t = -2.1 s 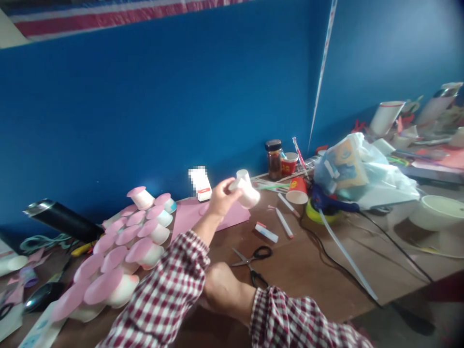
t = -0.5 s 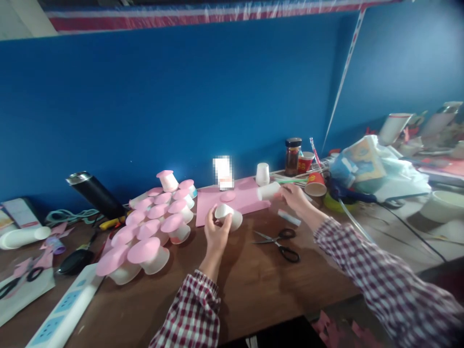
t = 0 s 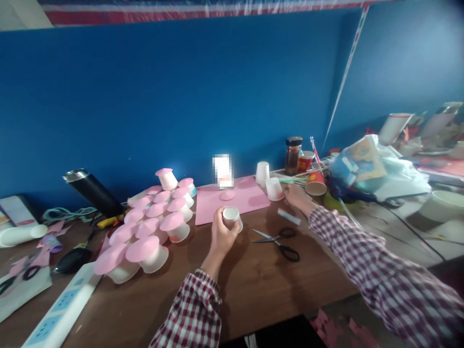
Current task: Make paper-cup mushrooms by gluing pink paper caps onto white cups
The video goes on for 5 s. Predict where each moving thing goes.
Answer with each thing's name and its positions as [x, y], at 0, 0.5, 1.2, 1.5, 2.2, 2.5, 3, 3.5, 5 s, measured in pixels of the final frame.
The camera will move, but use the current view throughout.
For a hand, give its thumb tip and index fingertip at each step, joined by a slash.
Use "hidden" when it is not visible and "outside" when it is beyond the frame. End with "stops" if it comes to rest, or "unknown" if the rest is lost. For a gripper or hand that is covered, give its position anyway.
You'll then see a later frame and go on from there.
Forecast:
white paper cup: [231, 217] [232, 219] [233, 231] [233, 230] [237, 231] [236, 230] [230, 225] [227, 224] [226, 225]
white and blue glue stick: [290, 217] [290, 217] [255, 207] [261, 210] [256, 222] [256, 223] [288, 205] [294, 215] [289, 213]
white marker with pink end: [303, 209] [303, 209] [303, 209] [303, 209] [303, 209] [303, 209] [303, 209] [303, 209] [256, 234]
left hand: [237, 221]/[227, 207] [242, 224]/[227, 211] [238, 237]/[231, 219] [241, 239]/[232, 218] [246, 240]/[237, 226] [246, 240]/[238, 225] [235, 226]/[226, 215] [223, 220]/[225, 219] [221, 219]/[227, 220]
right hand: [284, 190]/[281, 194] [286, 216]/[287, 211] [258, 205]/[254, 211] [259, 209]/[259, 207] [254, 224]/[253, 222] [254, 225]/[253, 222] [284, 207]/[284, 201] [294, 214]/[296, 210] [248, 234]/[239, 226]

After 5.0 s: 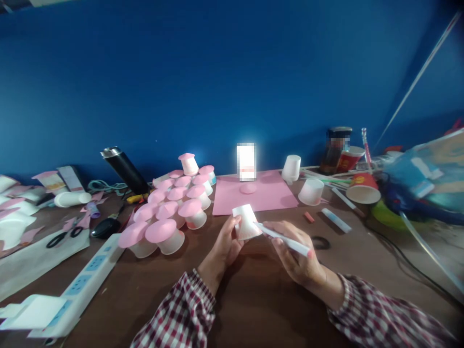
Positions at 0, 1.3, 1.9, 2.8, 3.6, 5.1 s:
white paper cup: [246, 221] [252, 229] [253, 230] [253, 229] [250, 227] [253, 230]
left hand: [241, 214]/[247, 216] [244, 213]/[252, 216] [247, 214]/[255, 218] [247, 214]/[254, 217] [244, 215]/[254, 220] [247, 215]/[257, 220]

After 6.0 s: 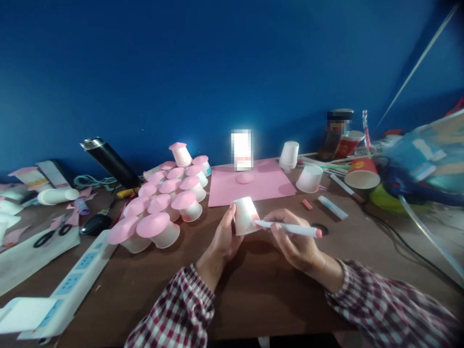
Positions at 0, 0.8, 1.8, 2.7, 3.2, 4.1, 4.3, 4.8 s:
left hand: [235, 202]/[251, 207] [237, 202]/[250, 210] [240, 204]/[250, 209] [237, 203]/[248, 208] [236, 203]/[247, 207] [244, 207]/[257, 207] stops

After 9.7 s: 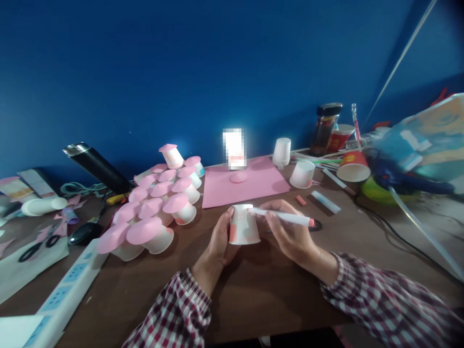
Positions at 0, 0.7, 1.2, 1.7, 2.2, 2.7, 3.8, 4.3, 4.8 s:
white paper cup: [244, 224] [243, 223] [240, 217] [239, 216] stops
white marker with pink end: [282, 217] [289, 219] [277, 231] [279, 226] [281, 224] stops
left hand: [235, 206]/[252, 209] [234, 205]/[247, 209] [228, 202]/[240, 205] [228, 201]/[240, 204] [225, 202]/[237, 204] [239, 209]/[242, 206] [231, 208]/[236, 206] stops
right hand: [267, 213]/[262, 212] [271, 215]/[266, 217] [261, 231]/[257, 232] [262, 223]/[261, 227] [264, 221]/[262, 226] [262, 224]/[261, 228] [264, 220]/[263, 226] stops

